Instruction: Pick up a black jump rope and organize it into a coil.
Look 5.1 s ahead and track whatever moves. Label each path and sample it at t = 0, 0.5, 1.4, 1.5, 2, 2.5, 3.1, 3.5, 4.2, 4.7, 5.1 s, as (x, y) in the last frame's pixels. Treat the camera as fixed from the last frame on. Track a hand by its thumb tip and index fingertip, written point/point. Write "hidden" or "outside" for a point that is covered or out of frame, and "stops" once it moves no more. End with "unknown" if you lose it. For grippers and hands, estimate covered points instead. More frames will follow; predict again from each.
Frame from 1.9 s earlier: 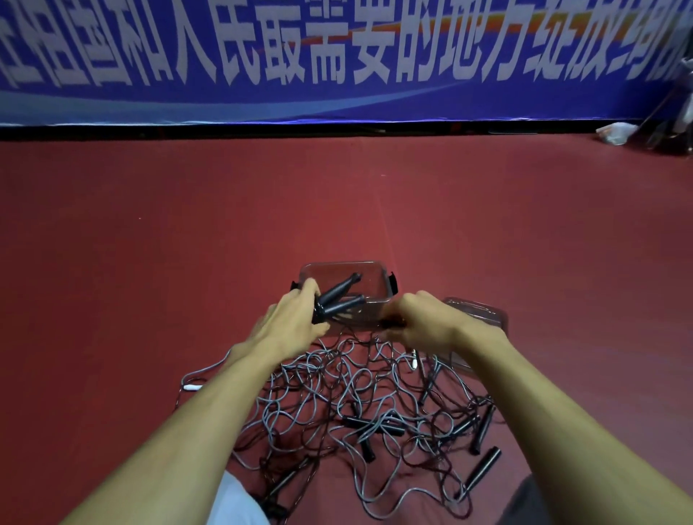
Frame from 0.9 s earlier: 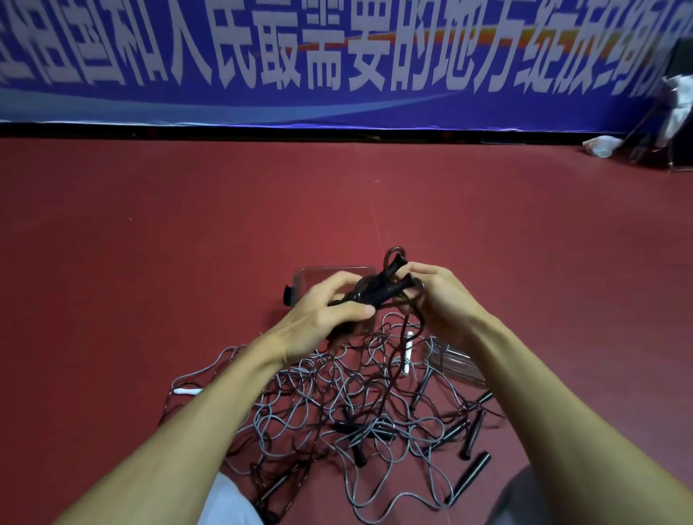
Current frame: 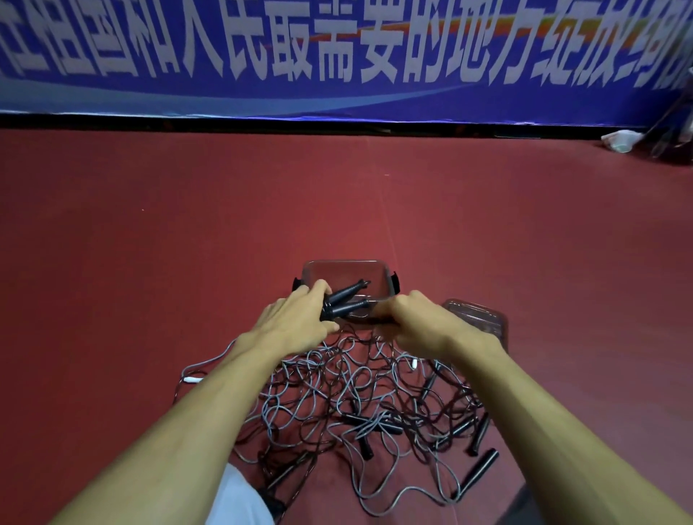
black jump rope: (334, 304) (366, 339) (313, 284) (311, 288) (346, 327) (375, 283) (316, 292) (349, 330) (334, 272) (329, 296) (357, 334)
left hand: (339, 320)/(330, 293) (383, 356)/(363, 339) (327, 287)/(318, 277) (323, 299)/(310, 284) (352, 346)/(346, 321) (380, 276)/(385, 277) (329, 301)/(316, 284) (361, 349)/(366, 312) (343, 242)/(351, 233) (345, 311)/(335, 283) (385, 365)/(373, 316)
right hand: (380, 327)/(368, 326) (374, 321)/(395, 306) (370, 313)/(377, 313) (367, 315)/(366, 312) (361, 314)/(370, 298) (388, 281)/(388, 295) (359, 322)/(344, 315) (366, 308)/(372, 299) (376, 315)/(388, 316) (353, 321)/(348, 310) (362, 328)/(386, 293)

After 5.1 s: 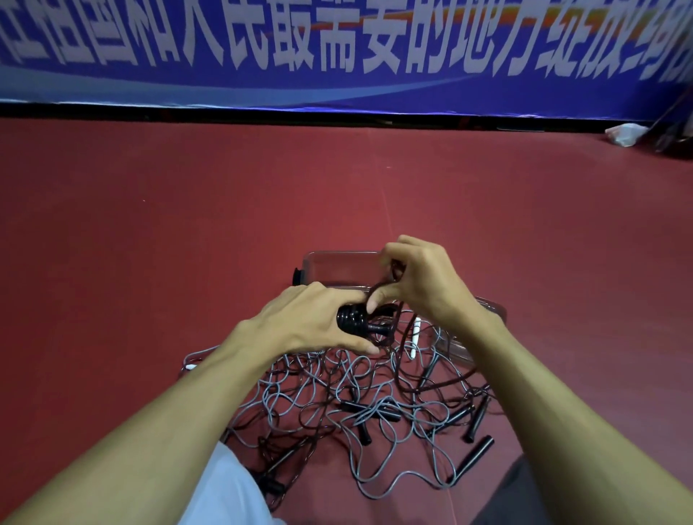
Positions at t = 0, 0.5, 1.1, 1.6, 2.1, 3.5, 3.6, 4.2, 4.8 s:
black jump rope: (355, 319) (373, 332) (329, 277) (316, 266) (346, 306) (321, 263) (317, 266) (354, 311) (354, 291)
left hand: (382, 348)/(372, 302) (397, 352)/(379, 316) (351, 243)/(354, 220) (338, 268)/(326, 254) (351, 321)/(360, 290) (348, 274)/(334, 246) (342, 280)/(326, 247) (381, 317)/(353, 309) (367, 263)/(380, 232)
right hand: (360, 313)/(384, 279) (379, 299)/(396, 277) (365, 252)/(378, 292) (366, 313)/(369, 318) (363, 293)/(370, 288) (371, 297)/(378, 300) (371, 301)/(370, 300) (349, 308)/(366, 300) (384, 269)/(401, 289)

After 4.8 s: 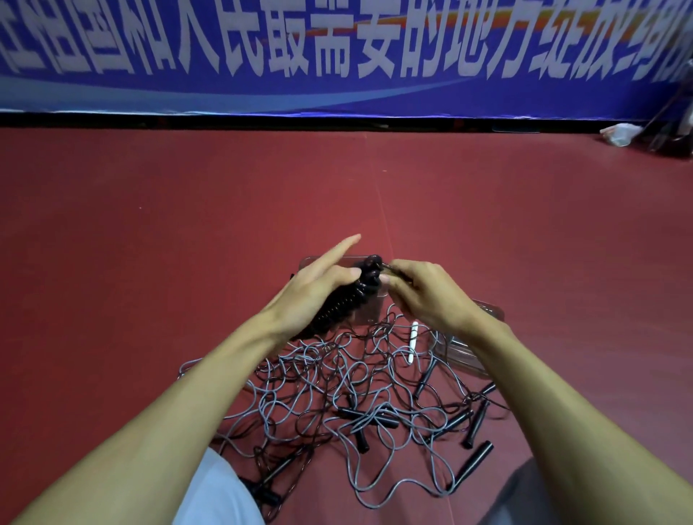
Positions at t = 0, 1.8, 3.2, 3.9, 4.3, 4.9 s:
black jump rope: (344, 299) (338, 308) (351, 284) (363, 288) (351, 285) (361, 305)
left hand: (356, 270)/(370, 239) (356, 263)/(364, 285) (372, 287)/(370, 263) (370, 284)/(380, 247) (360, 281)/(349, 242) (377, 313)/(362, 265)
right hand: (375, 276)/(392, 295) (388, 258)/(377, 242) (372, 262)/(372, 265) (378, 274)/(390, 269) (373, 275)/(380, 269) (372, 286)/(373, 291)

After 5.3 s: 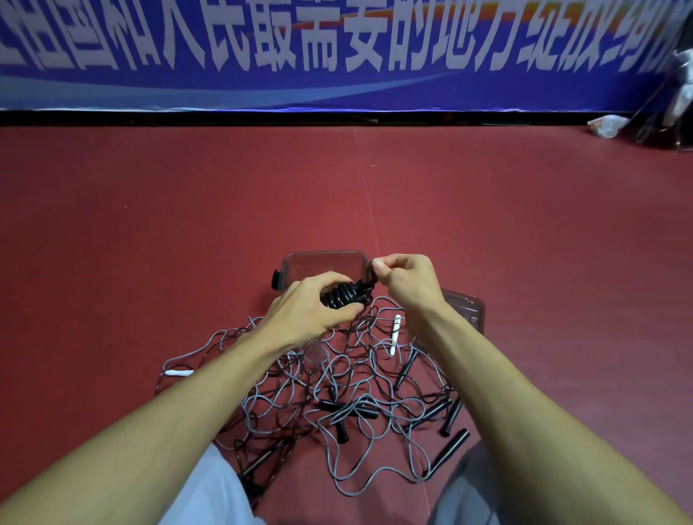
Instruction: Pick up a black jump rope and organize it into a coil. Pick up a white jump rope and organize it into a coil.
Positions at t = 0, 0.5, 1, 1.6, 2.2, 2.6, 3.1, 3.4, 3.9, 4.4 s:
black jump rope: (344, 294) (345, 289) (283, 289) (251, 295) (249, 303) stops
white-handled jump rope with grey cord: (287, 368) (287, 368) (287, 368) (287, 368) (287, 368) (207, 367) (203, 359) (199, 320) (212, 272) (271, 272)
left hand: (363, 303)/(354, 281) (354, 296)/(345, 287) (287, 300)/(284, 296) (257, 295)/(242, 296) (192, 353)/(199, 352) (187, 375)/(195, 364) (184, 373)/(194, 367) (199, 339)/(193, 333) (219, 273)/(220, 276) (259, 276)/(236, 242)
right hand: (372, 263)/(370, 271) (349, 261)/(352, 265) (295, 280)/(296, 275) (281, 320)/(278, 318) (245, 336)/(239, 336) (239, 345)/(232, 345) (244, 340)/(238, 340) (245, 329)/(239, 330) (242, 303)/(247, 296) (290, 271)/(290, 285)

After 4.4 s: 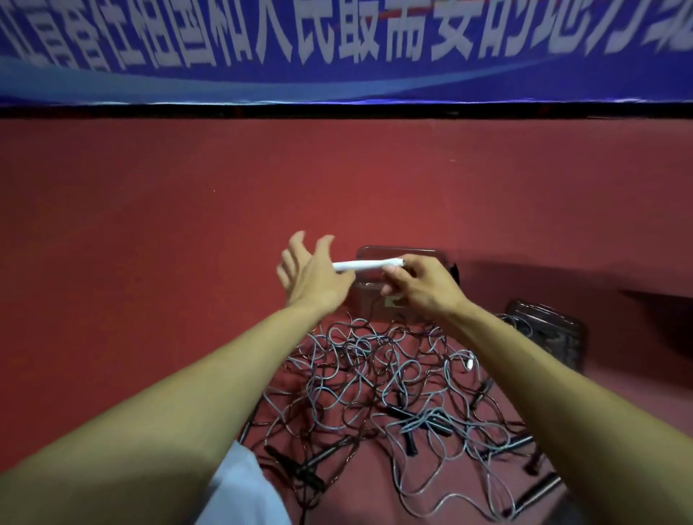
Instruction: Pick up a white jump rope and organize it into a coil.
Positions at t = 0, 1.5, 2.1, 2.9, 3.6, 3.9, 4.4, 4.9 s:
white-handled jump rope with grey cord: (366, 265) (399, 270) (363, 247) (396, 279) (363, 246) (347, 236) (383, 268) (390, 263)
left hand: (350, 268)/(328, 230) (399, 282)/(411, 287) (383, 227)/(395, 228) (420, 296)/(415, 300) (390, 225)/(397, 230) (357, 208)/(363, 207) (399, 276)/(418, 265) (414, 254)/(414, 261)
right hand: (383, 266)/(383, 282) (509, 199)/(491, 196) (385, 299)/(377, 277) (472, 191)/(469, 193) (419, 292)/(404, 288) (401, 288)/(396, 293) (446, 207)/(434, 207) (478, 198)/(462, 212)

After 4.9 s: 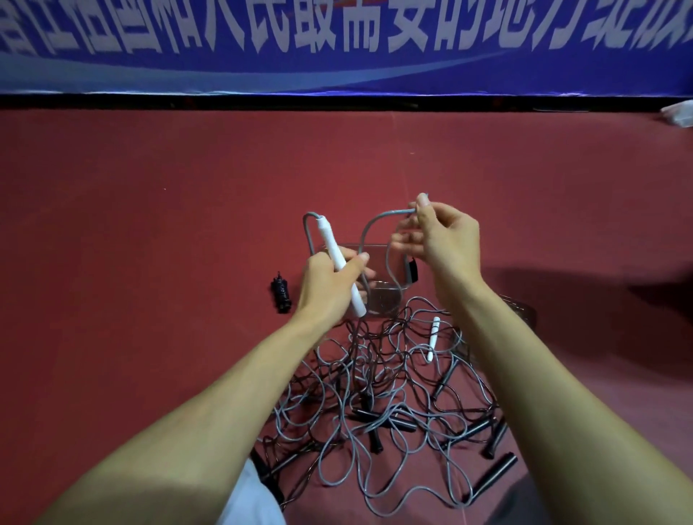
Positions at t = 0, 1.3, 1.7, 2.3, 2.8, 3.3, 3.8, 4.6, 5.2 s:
white-handled jump rope with grey cord: (341, 265) (354, 285) (360, 278) (274, 245) (303, 260) (364, 287) (305, 248) (312, 276) (342, 279)
left hand: (361, 257)/(361, 265) (373, 300)/(380, 291) (382, 277)/(387, 287) (273, 220)/(275, 217) (321, 244)/(323, 224) (396, 292)/(396, 304) (312, 215)/(323, 221) (333, 271)/(342, 261) (365, 268)/(364, 279)
right hand: (421, 199)/(406, 213) (428, 194)/(422, 194) (438, 206)/(438, 212) (344, 294)/(340, 298) (388, 204)/(380, 201) (440, 209)/(439, 211) (371, 295)/(355, 295) (398, 208)/(384, 209) (420, 217)/(408, 238)

